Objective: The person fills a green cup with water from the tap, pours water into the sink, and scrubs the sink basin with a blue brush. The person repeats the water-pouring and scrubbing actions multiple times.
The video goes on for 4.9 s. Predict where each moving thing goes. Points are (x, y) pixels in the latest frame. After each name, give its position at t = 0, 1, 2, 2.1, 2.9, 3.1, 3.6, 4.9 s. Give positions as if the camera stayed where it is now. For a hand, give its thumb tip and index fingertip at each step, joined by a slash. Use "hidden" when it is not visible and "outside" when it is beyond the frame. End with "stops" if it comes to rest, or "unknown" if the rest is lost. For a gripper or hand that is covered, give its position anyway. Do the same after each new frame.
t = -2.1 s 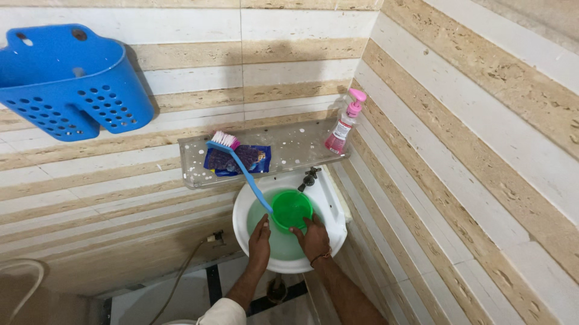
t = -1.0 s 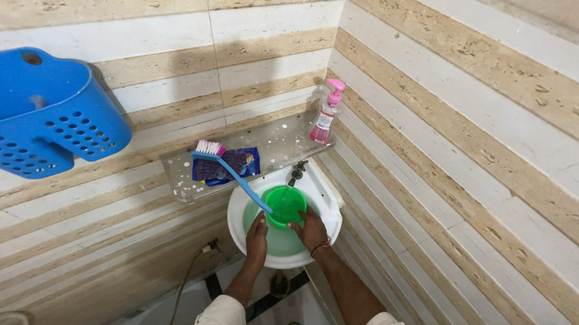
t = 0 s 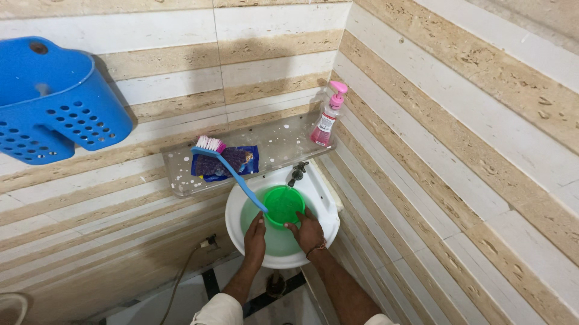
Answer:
right hand: (285, 225)/(298, 213) (284, 225)/(297, 212) (284, 226)/(297, 212) (284, 226)/(297, 213) (290, 221)/(297, 209) (293, 215)/(298, 205) (298, 200)/(296, 192) (302, 170)/(302, 166)

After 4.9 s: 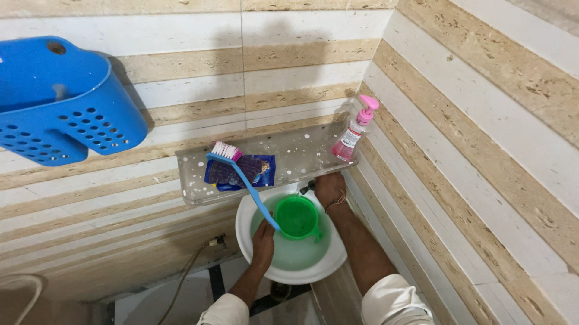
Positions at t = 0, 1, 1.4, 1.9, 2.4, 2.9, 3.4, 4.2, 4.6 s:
green plastic mug: (297, 218) (297, 218) (297, 218) (297, 218) (296, 217) (297, 218) (298, 222) (326, 220) (327, 203)
left hand: (271, 223)/(270, 214) (270, 222)/(269, 214) (270, 225)/(269, 216) (267, 223)/(268, 215) (270, 227)/(270, 220) (266, 231)/(268, 221) (266, 230)/(267, 220) (269, 235)/(271, 224) (265, 240)/(268, 230)
right hand: (319, 180)/(319, 175) (318, 179)/(320, 172) (317, 174)/(323, 175) (314, 194)/(325, 178) (305, 235)/(316, 214) (306, 228)/(316, 217) (306, 226)/(319, 215) (339, 218)/(349, 212) (338, 194)/(350, 194)

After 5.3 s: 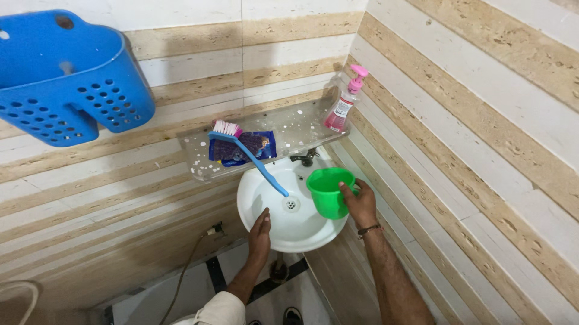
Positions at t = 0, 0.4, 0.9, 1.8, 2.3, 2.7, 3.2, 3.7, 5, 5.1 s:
green plastic mug: (331, 191) (337, 197) (345, 206) (356, 229) (339, 239) (310, 240) (289, 228) (284, 220) (312, 194) (316, 196)
left hand: (267, 217)/(269, 209) (268, 219)/(270, 211) (269, 221)/(270, 213) (277, 241)/(277, 229) (266, 249)/(268, 236) (253, 251)/(256, 238) (244, 249)/(246, 239) (237, 240)/(239, 231) (253, 229)/(254, 219) (255, 230)/(256, 219)
right hand: (341, 184)/(351, 180) (347, 188)/(363, 185) (358, 202)/(366, 191) (370, 224)/(374, 210) (352, 234)/(357, 218) (320, 234)/(327, 218) (295, 221)/(304, 205) (291, 212)/(300, 198) (317, 182)/(333, 178) (323, 183)/(339, 181)

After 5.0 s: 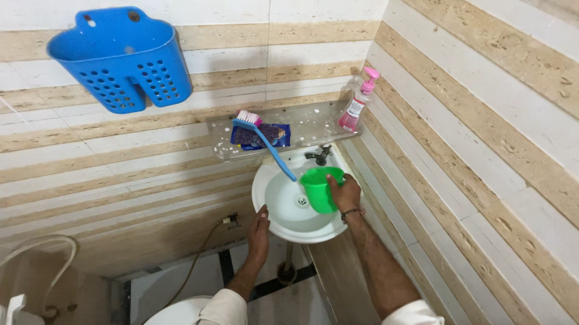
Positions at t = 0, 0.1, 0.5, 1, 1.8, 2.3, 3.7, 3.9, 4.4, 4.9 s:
green plastic mug: (322, 189) (326, 191) (318, 206) (328, 197) (319, 185) (319, 199) (321, 190) (320, 188) (326, 176) (324, 175)
left hand: (263, 213)/(265, 205) (265, 214)/(267, 206) (270, 215)/(272, 207) (270, 218)/(271, 209) (272, 202)/(275, 195) stops
right hand: (328, 176)/(344, 176) (333, 179)/(350, 179) (327, 196)/(337, 190) (335, 192)/(348, 179) (339, 175)/(340, 181) (332, 193)/(340, 188) (324, 203)/(326, 177) (322, 203)/(321, 177) (323, 199)/(316, 174) (324, 205)/(311, 183)

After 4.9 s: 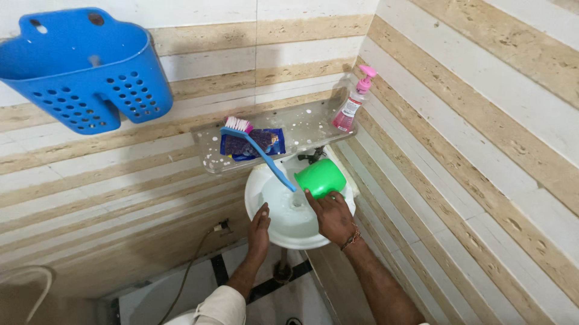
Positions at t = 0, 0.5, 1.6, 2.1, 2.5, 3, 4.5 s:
green plastic mug: (320, 180) (308, 195) (330, 164) (323, 124) (313, 108) stops
left hand: (264, 213)/(267, 205) (271, 212)/(272, 202) (302, 209)/(301, 192) (290, 176)/(287, 155) (282, 156)/(278, 136) (278, 153)/(273, 133) (254, 176)/(252, 157)
right hand: (323, 212)/(308, 190) (322, 204)/(331, 184) (351, 185)/(363, 166) (345, 140)/(357, 125) (330, 121)/(344, 108) (323, 122)/(338, 109) (273, 172)/(274, 155)

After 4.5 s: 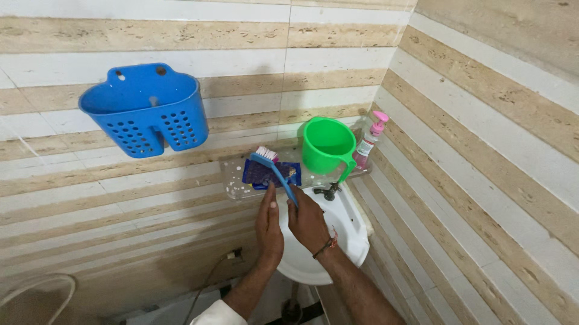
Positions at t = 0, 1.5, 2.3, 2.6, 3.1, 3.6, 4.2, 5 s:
blue scrub brush: (282, 181) (313, 212) (321, 208) (326, 209) (324, 214) (335, 214) (339, 218) (352, 218)
left hand: (272, 203)/(271, 185) (285, 228)/(284, 215) (285, 225)/(283, 214) (282, 226)/(281, 216) (280, 229)/(281, 219) (285, 231)/(286, 220) (289, 231)/(289, 221) (289, 234)/(290, 224)
right hand: (290, 200)/(292, 185) (320, 225)/(318, 213) (328, 216)/(325, 209) (333, 216)/(330, 211) (330, 223)/(327, 217) (342, 228)/(341, 222) (346, 232)/(345, 225) (356, 233)/(353, 218)

